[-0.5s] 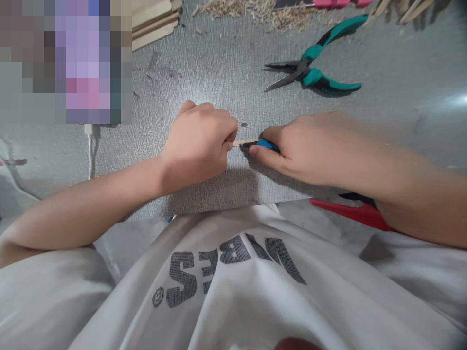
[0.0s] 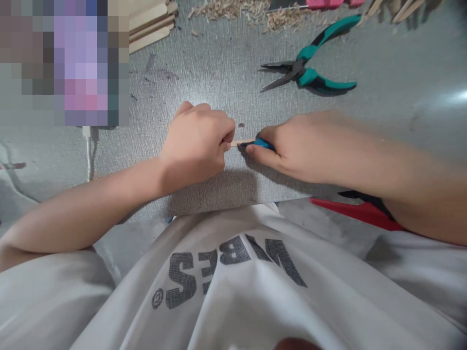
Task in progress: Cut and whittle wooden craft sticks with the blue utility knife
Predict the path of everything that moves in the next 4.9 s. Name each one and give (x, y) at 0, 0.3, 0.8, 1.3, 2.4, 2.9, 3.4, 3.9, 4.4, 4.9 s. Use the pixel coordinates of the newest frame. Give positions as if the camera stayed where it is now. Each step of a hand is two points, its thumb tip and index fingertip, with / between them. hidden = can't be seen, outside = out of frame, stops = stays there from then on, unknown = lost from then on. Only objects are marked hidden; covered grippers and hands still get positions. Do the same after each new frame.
blue utility knife: (263, 144) (260, 142) (255, 141) (257, 115) (254, 112) (251, 112) (260, 103) (255, 112) (274, 98) (256, 133)
wooden craft stick: (236, 143) (236, 144) (234, 144) (226, 110) (227, 96) (228, 92) (233, 86) (233, 88) (231, 94) (237, 110)
left hand: (260, 143)/(259, 151) (259, 143)/(260, 150) (257, 144)/(259, 151) (264, 120)/(261, 133) (260, 107)/(261, 128) (264, 99)/(260, 126) (266, 99)/(263, 126) (280, 99)/(268, 125) (267, 107)/(270, 127) (276, 126)/(276, 140)
right hand: (283, 149)/(314, 164) (281, 147)/(316, 162) (279, 146)/(312, 160) (283, 127)/(305, 120) (273, 126)/(290, 121) (267, 130)/(288, 117) (272, 113)/(289, 108) (268, 126)/(286, 118) (280, 110)/(294, 96) (287, 126)/(269, 119)

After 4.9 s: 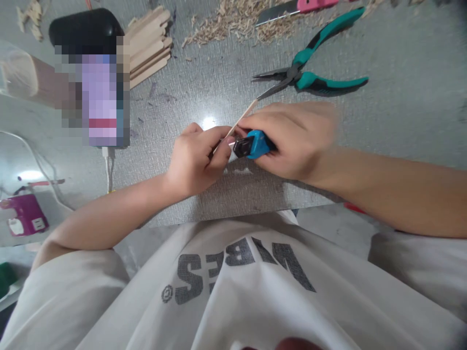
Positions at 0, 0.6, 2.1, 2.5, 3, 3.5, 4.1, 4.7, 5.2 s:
blue utility knife: (256, 144) (260, 133) (285, 127) (288, 143) (268, 150) (259, 148) (284, 157) (313, 166) (318, 167)
wooden craft stick: (235, 126) (237, 124) (238, 148) (232, 149) (233, 147) (236, 147) (238, 151) stops
left hand: (272, 138)/(276, 149) (269, 135)/(262, 159) (274, 166)/(283, 135) (275, 162)/(270, 131) (287, 157)/(261, 135) (284, 156)/(263, 140) (286, 155)/(268, 143) (289, 158)/(267, 140) (283, 153)/(269, 138)
right hand: (286, 135)/(268, 130) (281, 134)/(278, 124) (289, 105)/(300, 124) (290, 129)/(295, 136) (287, 152)/(297, 158) (284, 151)/(293, 160) unknown

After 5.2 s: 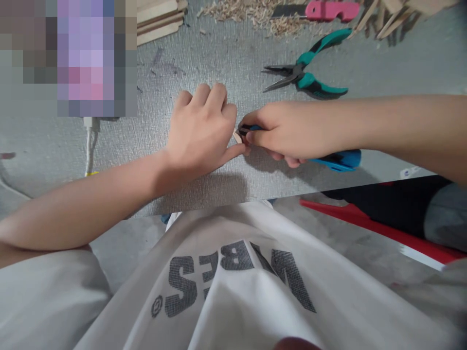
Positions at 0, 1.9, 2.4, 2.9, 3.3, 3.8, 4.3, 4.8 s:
blue utility knife: (314, 158) hidden (276, 147) (261, 146) (276, 147) (273, 147) (280, 136) (280, 111)
wooden craft stick: (237, 137) (236, 140) (228, 92) (230, 97) (243, 98) (243, 92) (245, 91) (245, 110)
left hand: (281, 144)/(269, 127) (272, 141)/(269, 131) (280, 122)/(275, 59) (279, 115)/(275, 125) (298, 114)/(280, 130) (297, 110)/(285, 125) (307, 107)/(283, 126) (288, 121)/(282, 127)

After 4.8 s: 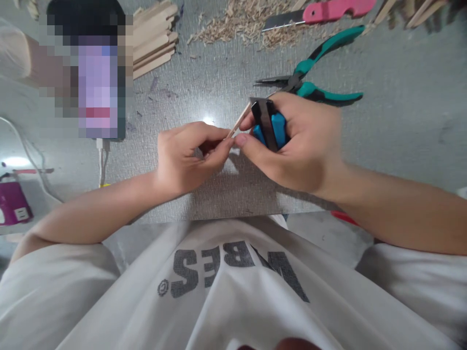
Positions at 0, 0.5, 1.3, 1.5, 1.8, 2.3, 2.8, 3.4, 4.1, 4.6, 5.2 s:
blue utility knife: (269, 128) (268, 128) (260, 163) (261, 163) (262, 166) (265, 170) (268, 180) (270, 192) (269, 190) (275, 170) (271, 165)
wooden craft stick: (233, 130) (239, 132) (230, 114) (230, 116) (230, 115) (230, 117) (228, 124) (224, 130) (222, 129) (226, 127) (226, 123)
left hand: (275, 139)/(272, 144) (275, 148)/(275, 152) (286, 131)/(264, 137) (285, 133)/(266, 137) (279, 134)/(269, 130) (278, 134)/(268, 130) (272, 143)/(268, 139) (260, 147)/(259, 144) (258, 148)/(259, 144) (276, 144)/(267, 143) (277, 141)/(264, 142)
right hand: (272, 139)/(279, 135) (275, 135)/(283, 141) (269, 136)/(269, 145) (270, 136)/(266, 143) (264, 138)/(259, 140) (260, 141)/(263, 144) (264, 144)/(275, 152) (262, 149)/(275, 157) (261, 150)/(275, 156) (260, 149)/(276, 158) (265, 143)/(275, 153)

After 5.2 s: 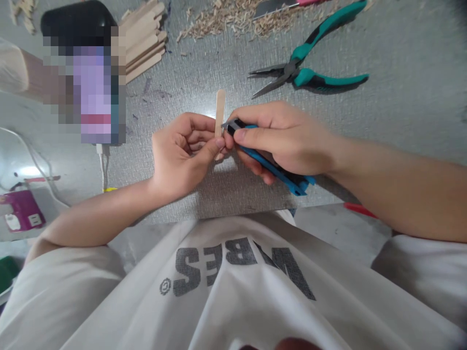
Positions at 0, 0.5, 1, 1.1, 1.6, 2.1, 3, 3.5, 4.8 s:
blue utility knife: (269, 162) (269, 165) (286, 126) (291, 117) (297, 87) (282, 95) (268, 127) (267, 129) (239, 160)
wooden craft stick: (220, 123) (222, 123) (210, 108) (214, 109) (226, 157) hidden hidden (210, 170) (224, 162)
left hand: (272, 137)/(260, 139) (264, 138)/(260, 132) (256, 131)/(254, 96) (253, 134)/(256, 125) (260, 152)/(256, 162) (247, 125)/(251, 117) (252, 167)/(261, 164) (244, 154)/(243, 158) (256, 206)/(270, 168)
right hand: (261, 141)/(271, 150) (267, 139)/(276, 149) (292, 98)/(287, 107) (302, 80)/(295, 92) (335, 31)/(325, 43) (324, 20)/(324, 43) (278, 97)/(285, 103) (282, 96)/(287, 102) (272, 160)/(280, 170)

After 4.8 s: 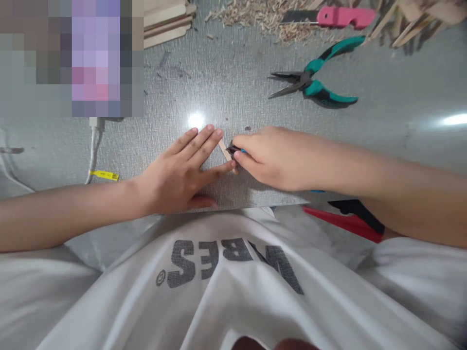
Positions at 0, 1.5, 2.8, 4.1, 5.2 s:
blue utility knife: (243, 152) (241, 150) (291, 193) (271, 163) (273, 163)
wooden craft stick: (225, 152) (226, 146) (223, 146) (235, 117) (236, 117)
left hand: (253, 201)/(275, 163) (251, 182)/(273, 158) (249, 182)/(269, 160) (298, 134)/(276, 149) (285, 135)/(279, 142)
right hand: (278, 155)/(284, 166) (277, 153)/(283, 163) (272, 160)/(279, 170) (278, 135)/(289, 152) (276, 139)/(285, 151)

